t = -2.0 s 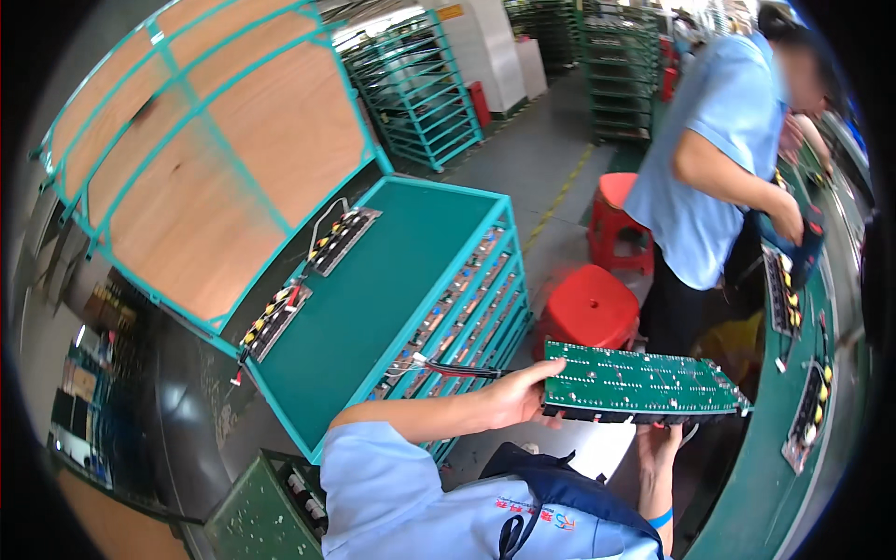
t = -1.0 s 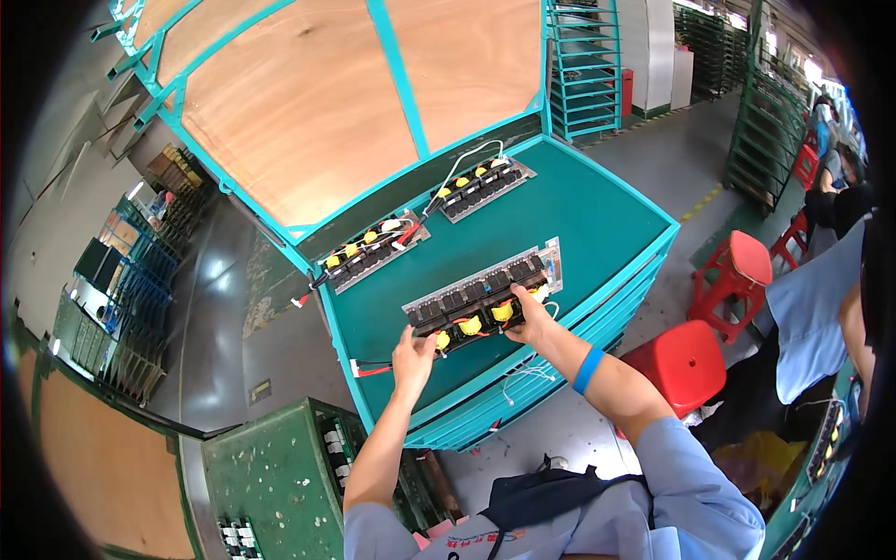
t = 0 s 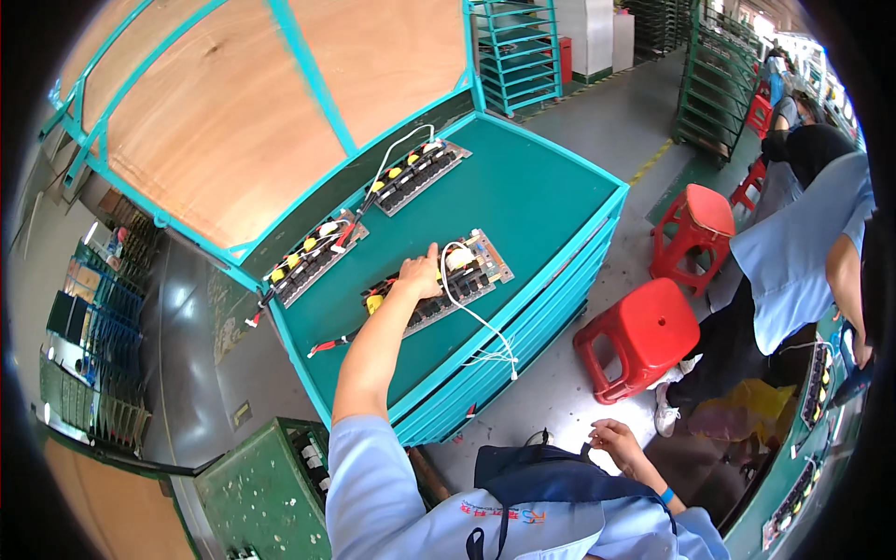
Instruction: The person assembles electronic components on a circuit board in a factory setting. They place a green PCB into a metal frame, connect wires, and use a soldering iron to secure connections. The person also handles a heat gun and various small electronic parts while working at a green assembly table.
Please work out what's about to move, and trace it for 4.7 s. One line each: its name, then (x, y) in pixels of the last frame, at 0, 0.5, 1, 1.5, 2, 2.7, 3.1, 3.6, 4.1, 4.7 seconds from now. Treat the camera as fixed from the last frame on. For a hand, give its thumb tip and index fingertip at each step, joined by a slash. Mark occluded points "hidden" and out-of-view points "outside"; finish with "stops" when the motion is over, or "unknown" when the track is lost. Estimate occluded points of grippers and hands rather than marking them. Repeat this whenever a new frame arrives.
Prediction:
green circuit board with yellow transformers: (437, 284) (378, 315) (340, 358) hidden hidden hidden hidden hidden hidden hidden
green circuit board with yellow transformers: (792, 501) (792, 501) (792, 501) (792, 501) (792, 501) (792, 501) (783, 498) (782, 497) (774, 516) outside
left hand: (441, 296)/(431, 250) (363, 309)/(391, 283) (328, 356)/(345, 345) (334, 320)/(348, 300) (650, 403)/(672, 407) (794, 481)/(804, 492) (797, 479)/(796, 492) (791, 480)/(792, 501) (782, 500)/(785, 517) outside
right hand: (599, 428)/(593, 425) (586, 437)/(583, 434) (584, 447)/(582, 442) (560, 436)/(561, 428) (631, 487)/(634, 481) outside (735, 549)/(735, 549) (733, 556)/(732, 556) outside outside

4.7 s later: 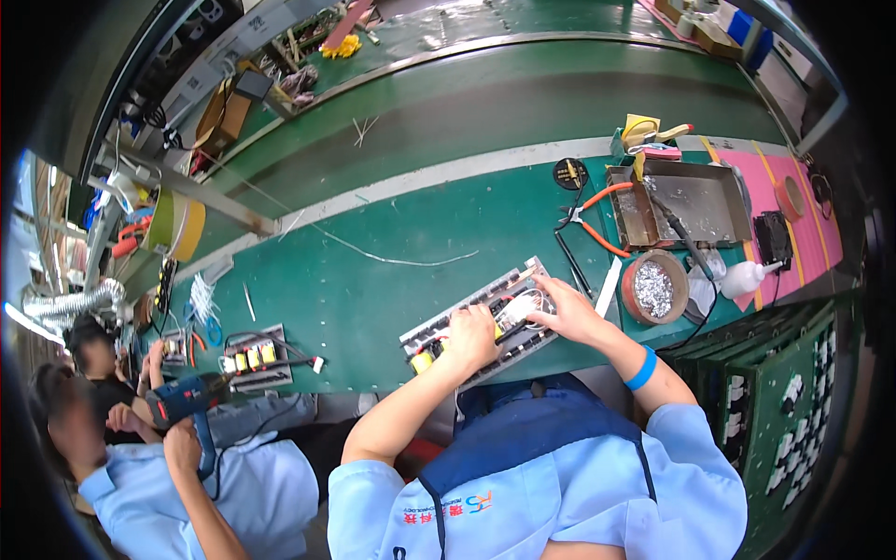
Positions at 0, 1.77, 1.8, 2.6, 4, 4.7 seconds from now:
green circuit board with yellow transformers: (483, 326) (487, 327) (486, 327) (491, 326) (481, 334) (520, 373)
left hand: (499, 347)/(481, 314) (507, 426)/(504, 422) (509, 427)/(505, 424) (432, 406)/(422, 397) (430, 389)/(412, 348) (457, 436)/(452, 400)
right hand: (533, 312)/(534, 285) (519, 362)/(520, 358) (515, 358)/(516, 354) (531, 367)/(518, 353) (533, 327)/(510, 299) (557, 334)/(536, 314)

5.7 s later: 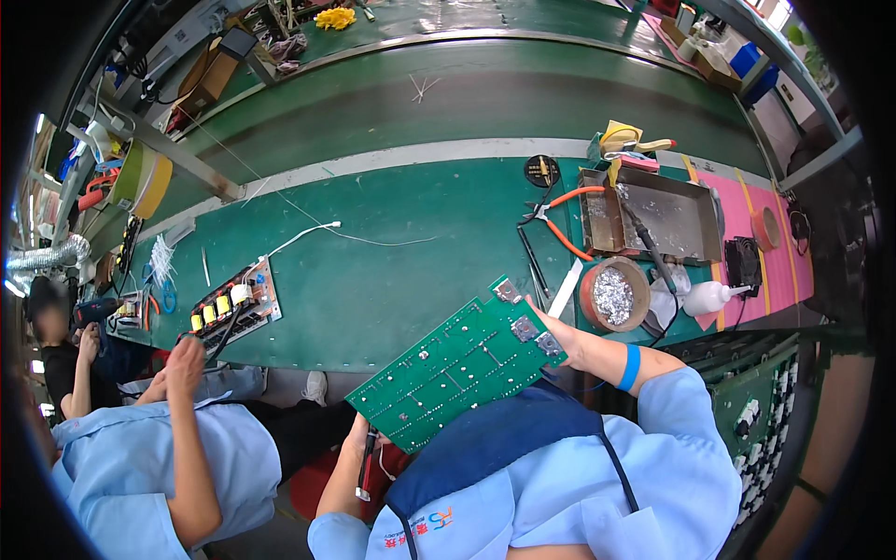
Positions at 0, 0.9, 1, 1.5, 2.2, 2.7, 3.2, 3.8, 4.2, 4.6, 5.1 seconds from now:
green circuit board with yellow transformers: (456, 368) (467, 371) (469, 371) (471, 371) (466, 353) (467, 349) (473, 350) (474, 344) (442, 312) (437, 303) (446, 303)
left hand: (352, 397)/(386, 402) (385, 419)/(398, 405) (390, 419)/(396, 402) (387, 416)/(392, 396) (363, 389)/(372, 372) (362, 384)/(372, 369) (379, 384)/(383, 370) (378, 374)/(381, 360) (355, 331)/(360, 322) (353, 303)/(357, 297) (407, 250)/(402, 233)
right hand: (524, 296)/(487, 315) (531, 304)/(492, 325) (534, 305)/(495, 325) (543, 307)/(503, 321) (548, 296)/(504, 311) (552, 294)/(511, 309) (551, 292)/(522, 305) (550, 285)/(521, 296) (526, 270)/(499, 279) (640, 286)/(626, 275) (676, 270)/(666, 260)

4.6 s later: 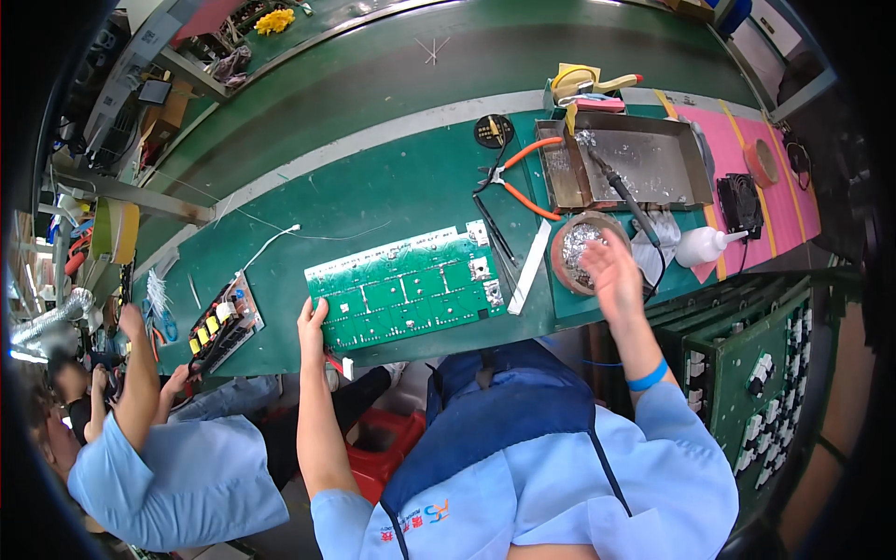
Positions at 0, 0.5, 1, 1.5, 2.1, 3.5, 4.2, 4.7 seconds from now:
soldering iron: (626, 196) (626, 195) (624, 175) (653, 191) (562, 314) (573, 320) (553, 331) (564, 326)
thin silver solder wire: (294, 234) (287, 229) (288, 234) (286, 292) (319, 279) (321, 267) stops
left hand: (323, 300)/(328, 293) (367, 238)/(359, 223) (384, 215)/(379, 213) (491, 358)/(482, 360) (478, 317)/(477, 313) (477, 310)/(478, 306) (472, 308)/(469, 307) (421, 276)/(415, 267)
right hand: (617, 241)/(602, 230) (662, 217)/(649, 207) (618, 170)/(617, 163) (657, 181)/(652, 181) (552, 323)/(552, 310) (561, 333)/(558, 317) (550, 342)/(548, 331) (558, 338)/(551, 323)

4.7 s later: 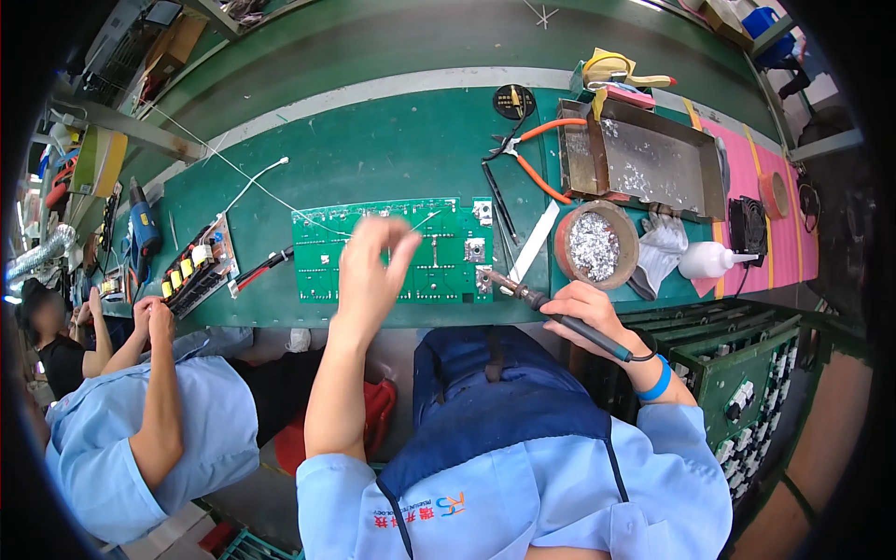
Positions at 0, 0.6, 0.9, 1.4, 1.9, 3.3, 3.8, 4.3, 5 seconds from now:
green circuit board with yellow transformers: (393, 252) (391, 247) (384, 229) (386, 230) (387, 229) hidden (387, 229) stops
soldering iron: (563, 316) (554, 312) (573, 264) (583, 240) (573, 261) hidden (569, 277) stops
thin silver solder wire: (300, 213) (303, 163) stops
left hand: (414, 240)/(408, 229) (402, 289)/(410, 303) (388, 254)/(400, 270) stops
right hand: (551, 328)/(547, 311) (549, 328)/(548, 312) (562, 281)/(558, 260) (567, 250)/(560, 236) (563, 278)/(556, 258) unknown

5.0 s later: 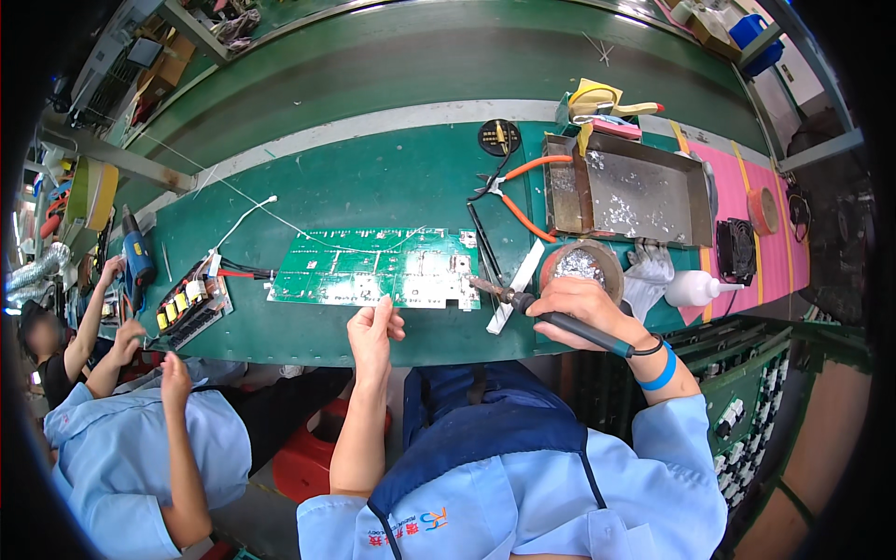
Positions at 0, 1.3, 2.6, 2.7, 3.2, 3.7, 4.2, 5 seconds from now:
soldering iron: (552, 316) (565, 252) (646, 330) (639, 336) (594, 340) (541, 354) (536, 351) (527, 350)
left hand: (383, 296)/(395, 313) (382, 285)/(391, 304) (383, 310)/(392, 324) (384, 317)/(393, 331) (386, 324)/(395, 338) (387, 325)/(395, 339) (388, 324)/(396, 338) (389, 318)/(399, 332)
right hand: (544, 328)/(538, 312) (555, 263)/(547, 255) (640, 332)/(642, 317) (634, 333)/(633, 325) (580, 346)/(583, 329) (529, 360)/(525, 345) (524, 357)/(522, 344) (514, 349)/(515, 337)

